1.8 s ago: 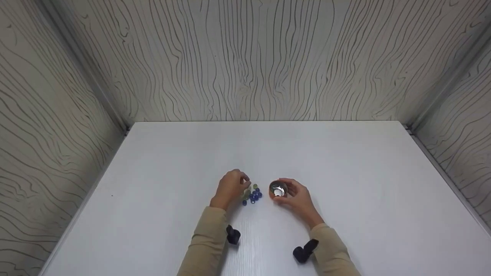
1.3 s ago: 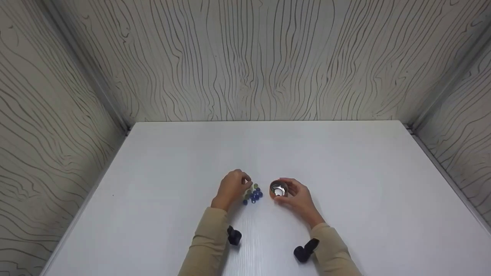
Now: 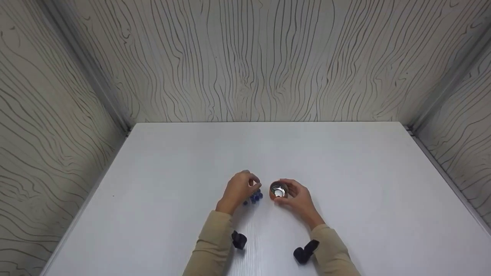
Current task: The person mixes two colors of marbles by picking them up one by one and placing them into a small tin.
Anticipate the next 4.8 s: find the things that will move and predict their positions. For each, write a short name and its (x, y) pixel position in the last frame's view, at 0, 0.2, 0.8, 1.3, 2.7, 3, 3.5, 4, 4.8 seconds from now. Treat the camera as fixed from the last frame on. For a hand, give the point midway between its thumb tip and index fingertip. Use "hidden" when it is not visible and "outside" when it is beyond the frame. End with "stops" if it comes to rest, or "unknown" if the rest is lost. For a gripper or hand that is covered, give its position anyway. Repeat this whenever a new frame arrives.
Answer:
blue glass marble: (259, 184) (261, 184) (266, 184) (269, 184) (275, 186) (276, 187) hidden hidden hidden
left hand: (265, 191) (267, 191) (271, 191) (274, 190) (280, 195) (280, 196) (278, 196) (272, 193) (263, 190)

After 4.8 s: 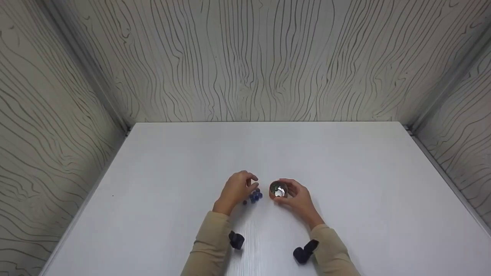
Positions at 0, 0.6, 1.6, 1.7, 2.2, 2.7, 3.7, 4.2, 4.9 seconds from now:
left hand: (263, 189) (257, 190) (252, 194) stops

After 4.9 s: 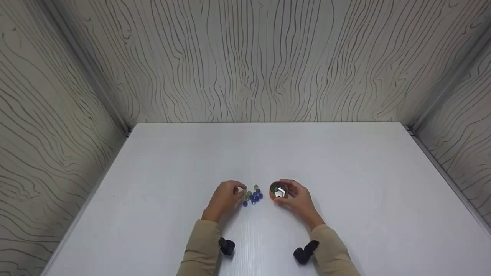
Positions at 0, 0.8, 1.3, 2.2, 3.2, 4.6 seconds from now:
yellow-green glass marble: (245, 191) (248, 189) (256, 189) (262, 191) (269, 191) (274, 190)
left hand: (251, 197) (255, 195) (262, 196) (269, 197) (275, 196) (279, 197)

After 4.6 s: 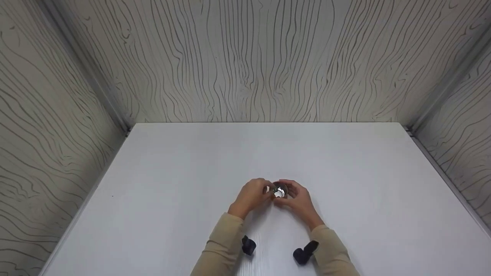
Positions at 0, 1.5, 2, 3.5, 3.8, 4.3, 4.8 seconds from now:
left hand: (279, 197) (277, 197) (275, 196) (263, 196) (260, 196) (256, 197) (253, 202)

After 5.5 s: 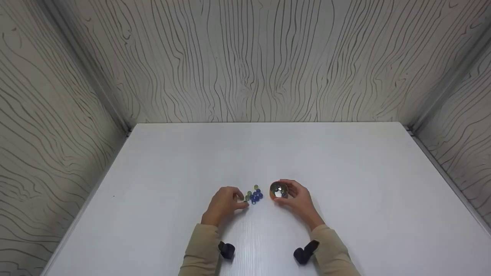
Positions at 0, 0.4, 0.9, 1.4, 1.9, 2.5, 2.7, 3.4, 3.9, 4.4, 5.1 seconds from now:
blue glass marble: (245, 202) (245, 202) (245, 202) (245, 202) (245, 201) (247, 199) (249, 197) (252, 196) (255, 194) (258, 193) (261, 193)

